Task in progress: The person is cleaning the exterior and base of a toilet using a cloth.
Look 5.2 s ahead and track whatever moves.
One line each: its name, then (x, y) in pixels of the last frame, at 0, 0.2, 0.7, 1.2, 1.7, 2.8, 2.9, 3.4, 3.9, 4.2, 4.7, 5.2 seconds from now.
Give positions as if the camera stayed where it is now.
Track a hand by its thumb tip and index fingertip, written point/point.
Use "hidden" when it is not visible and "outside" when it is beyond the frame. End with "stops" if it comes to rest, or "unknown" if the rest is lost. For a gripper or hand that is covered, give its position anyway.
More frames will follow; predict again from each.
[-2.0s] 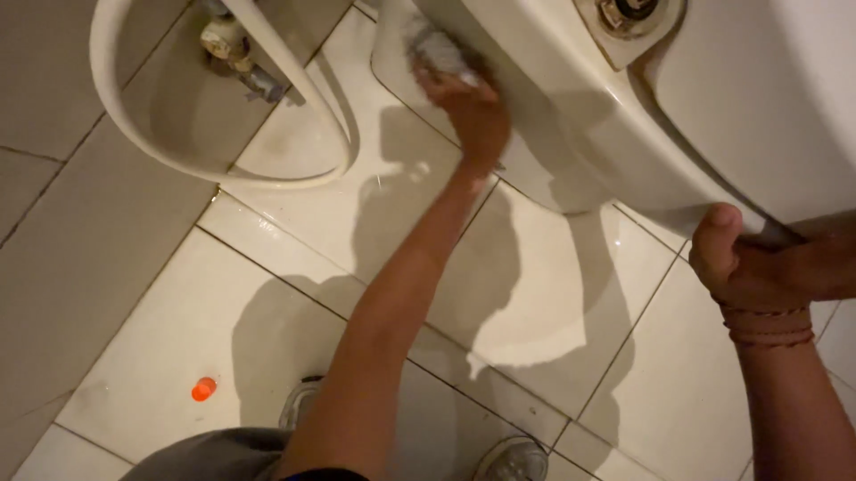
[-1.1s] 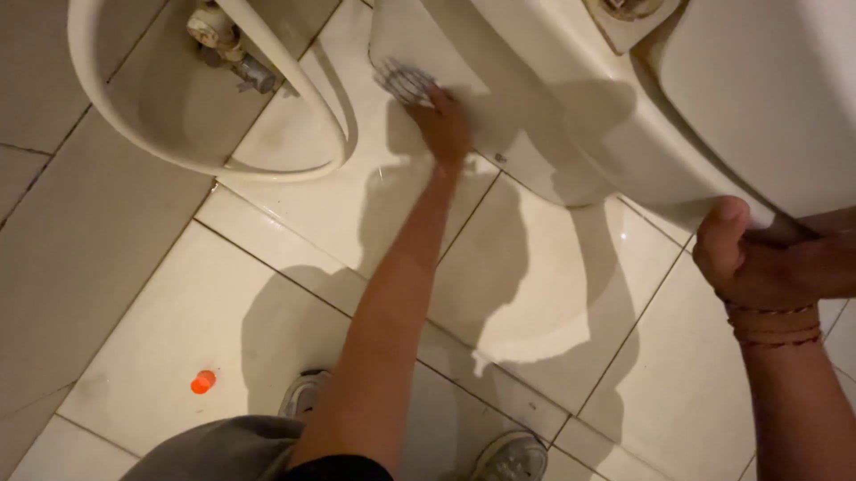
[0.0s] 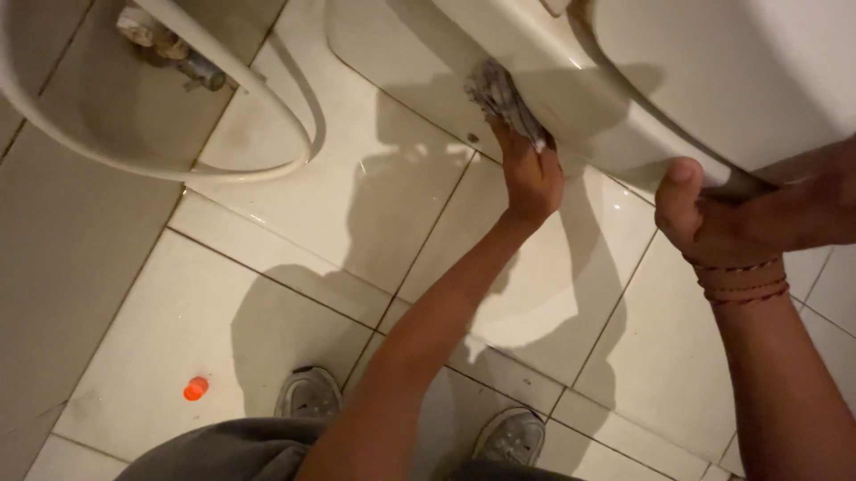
black-and-white checkered cloth: (506, 100) (519, 120) (512, 152) (537, 141) (565, 116) (706, 145) (712, 145) (743, 147) (822, 228) (601, 175) (706, 215) (755, 213)
left hand: (539, 138)/(510, 100) (532, 151)/(524, 131) (532, 155)/(534, 161) (523, 138)/(533, 147) (587, 128)/(595, 129) (659, 189)/(734, 168) (647, 196)/(724, 176) outside (855, 194)/outside outside (835, 163)/outside outside
right hand: (675, 173)/(804, 128) (691, 175)/(841, 126) (684, 169)/outside (700, 161)/outside (834, 271)/(849, 232) (691, 172)/(754, 157) (675, 169)/(769, 149) (703, 163)/(761, 138) (788, 219)/(830, 204) (547, 174)/(571, 143) (635, 201)/(654, 213) (714, 227)/(745, 219)

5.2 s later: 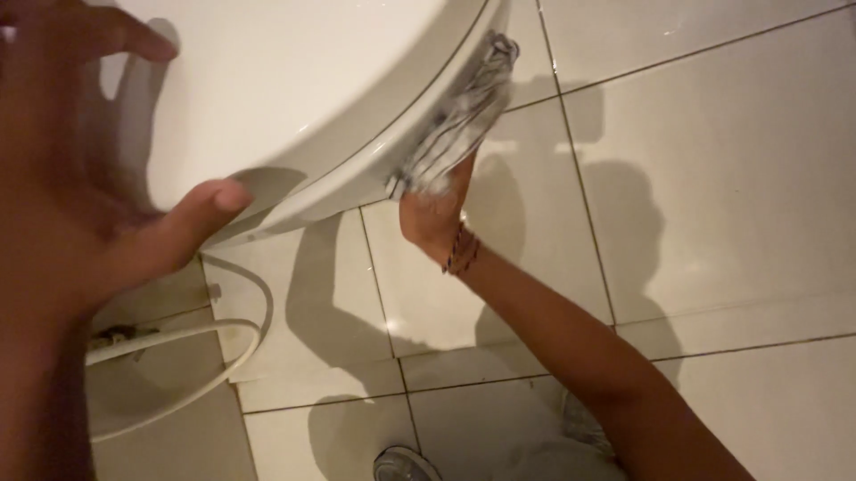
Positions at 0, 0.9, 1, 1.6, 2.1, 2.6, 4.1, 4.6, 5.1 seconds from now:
black-and-white checkered cloth: (455, 120) (383, 182) (364, 192) (480, 59) (386, 57) outside (316, 199) (381, 204) (343, 189)
left hand: (255, 182)/(150, 63) (212, 126)/(171, 113) (192, 132)/(155, 89) (184, 104)/outside outside (198, 43)/outside (189, 39)/outside (182, 32)/outside (214, 32)/outside
right hand: (423, 172)/(470, 122) (398, 114)/(346, 122) (385, 127)/(322, 134) (506, 51)/(487, 17) (347, 105)/(430, 25) outside (361, 124)/(284, 124) (402, 169)/(360, 179) (380, 128)/(398, 132)

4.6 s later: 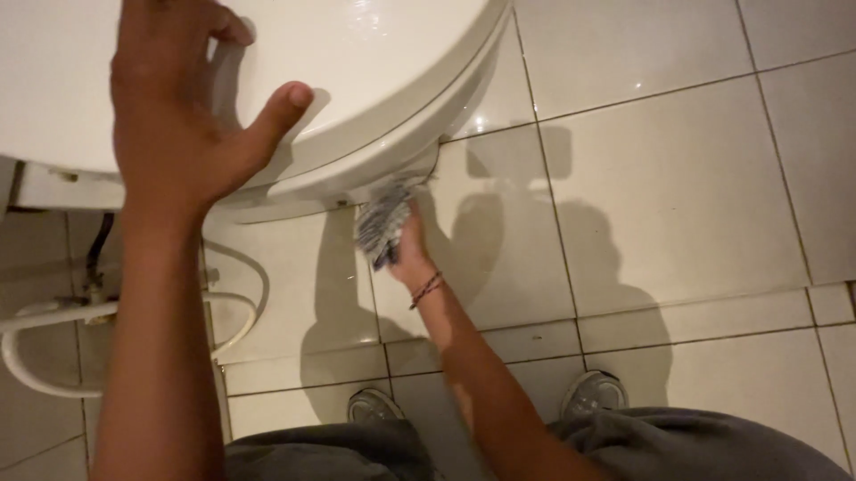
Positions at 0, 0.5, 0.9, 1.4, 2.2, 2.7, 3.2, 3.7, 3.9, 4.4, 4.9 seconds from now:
black-and-white checkered cloth: (384, 220) (350, 205) (332, 211) (309, 217) (404, 195) (458, 124) (496, 88) (488, 102) (502, 71) (440, 154) (402, 199)
left hand: (293, 110)/(229, 74) (312, 110)/(239, 76) (299, 110)/(238, 64) (283, 109)/(203, 69) (272, 148)/(189, 109) (289, 165)/(201, 113) (317, 152)/(232, 100) (304, 144)/(233, 102) (306, 145)/(239, 99) (287, 156)/(218, 109) (289, 151)/(216, 106)
right hand: (403, 192)/(366, 198) (387, 157)/(400, 160) (391, 166)/(429, 159) (331, 184)/(313, 181) (373, 210)/(383, 184) (419, 141)/(478, 76) (497, 112)/(469, 91) (482, 128)/(449, 134) (497, 97)/(479, 80) (411, 154)/(402, 165) (432, 173)/(412, 158)

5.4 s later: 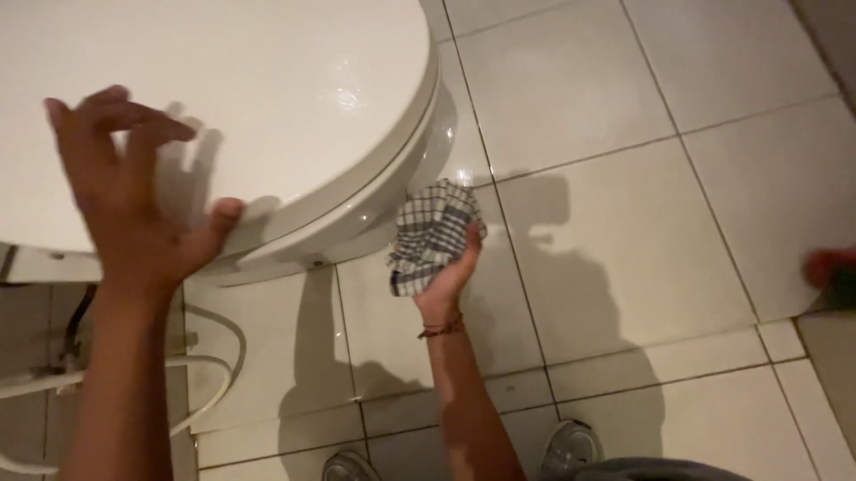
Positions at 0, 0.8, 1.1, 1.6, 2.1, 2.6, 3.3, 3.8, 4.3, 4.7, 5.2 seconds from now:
black-and-white checkered cloth: (433, 234) (341, 277) (270, 292) (306, 294) (316, 356) (270, 368) (292, 349) (282, 353) (289, 356) (282, 349) (291, 335)
left hand: (230, 195)/(178, 151) (296, 276)/(266, 286) (316, 304)/(279, 245) (282, 298)/(260, 268) (291, 449)/(342, 306) (247, 358)/(254, 345) (275, 361)/(272, 356) (301, 380)/(282, 376) (309, 384)/(294, 385) (274, 373)/(259, 351) (288, 377)/(277, 325)
right hand: (471, 227)/(443, 202) (353, 271)/(355, 237) (303, 412)/(305, 247) (261, 355)/(288, 270) (312, 404)/(310, 403) (257, 427)/(264, 393) (302, 353)/(302, 349) (293, 340)/(289, 336) (295, 344)/(297, 338) (287, 363)/(273, 328) (309, 351)/(307, 319)

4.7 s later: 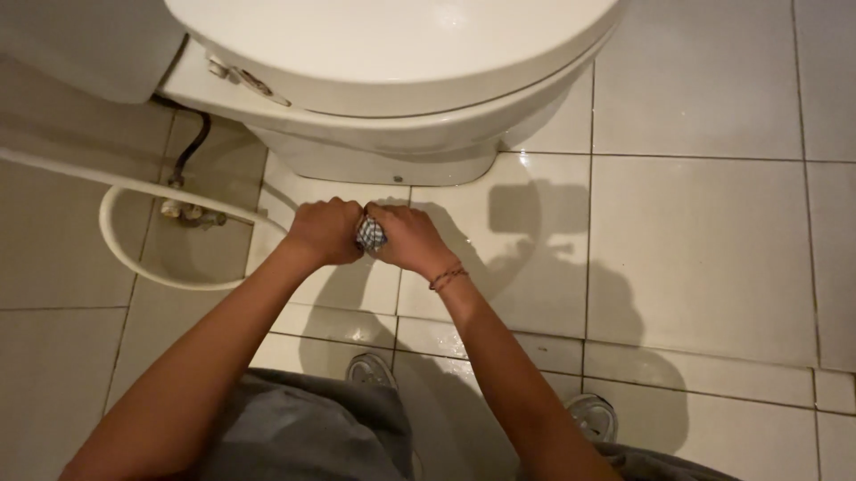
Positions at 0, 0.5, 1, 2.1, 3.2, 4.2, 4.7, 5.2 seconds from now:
black-and-white checkered cloth: (370, 234) (401, 210) (381, 210) (408, 195) (418, 188) (378, 153) (545, 159) (609, 176)
left hand: (358, 253)/(350, 229) (395, 241)/(393, 196) (383, 197)/(369, 189) (363, 218)/(381, 183) (367, 201)/(391, 145) (356, 182)/(362, 109) (443, 278)/(476, 203) (401, 206)/(396, 145)
right hand: (371, 248)/(370, 212) (411, 230)/(411, 206) (463, 167)/(465, 205) (447, 166)/(414, 178) (438, 197)/(410, 184) (498, 186)/(449, 188) (647, 198)/(580, 117) (675, 195)/(647, 142)

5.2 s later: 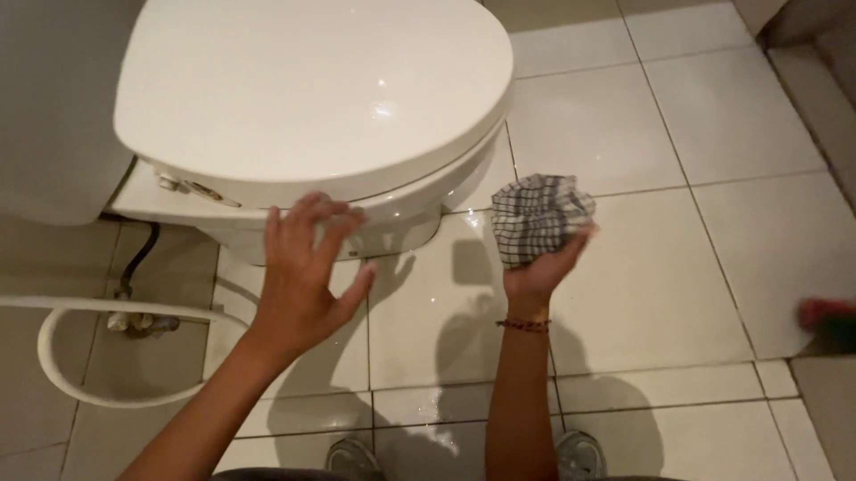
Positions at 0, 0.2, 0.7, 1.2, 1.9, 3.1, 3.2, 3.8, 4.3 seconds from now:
black-and-white checkered cloth: (539, 218) (517, 223) (426, 203) (480, 83) (454, 165) (432, 184) (428, 189) hidden hidden
left hand: (372, 270)/(361, 220) (380, 254)/(369, 217) (427, 148)/(407, 117) (440, 115)/(406, 79) (434, 116)/(397, 83) (426, 141)/(385, 99) (426, 138)/(381, 98) (476, 148)/(423, 55) (431, 131)/(386, 48)
right hand: (591, 225)/(561, 187) (565, 220)/(537, 193) (442, 222)/(440, 189) (473, 95)/(484, 65) (430, 166)/(460, 153) (434, 187)/(428, 170) (419, 196)/(426, 180) (472, 169)/(447, 158) (506, 116)/(454, 118)

